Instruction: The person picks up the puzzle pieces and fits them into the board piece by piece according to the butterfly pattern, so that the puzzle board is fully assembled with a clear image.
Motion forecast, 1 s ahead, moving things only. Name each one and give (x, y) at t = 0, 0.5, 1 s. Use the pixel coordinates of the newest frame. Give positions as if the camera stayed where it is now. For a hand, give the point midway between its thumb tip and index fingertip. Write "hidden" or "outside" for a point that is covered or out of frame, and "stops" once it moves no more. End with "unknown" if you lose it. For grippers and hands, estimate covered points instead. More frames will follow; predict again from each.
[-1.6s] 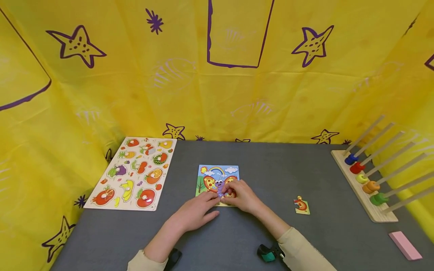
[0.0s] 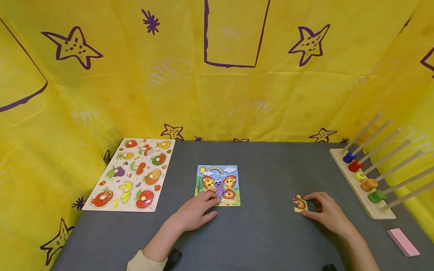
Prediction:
butterfly wing puzzle piece: (300, 204) (274, 198) (233, 194)
right hand: (302, 208) (278, 198) (238, 193)

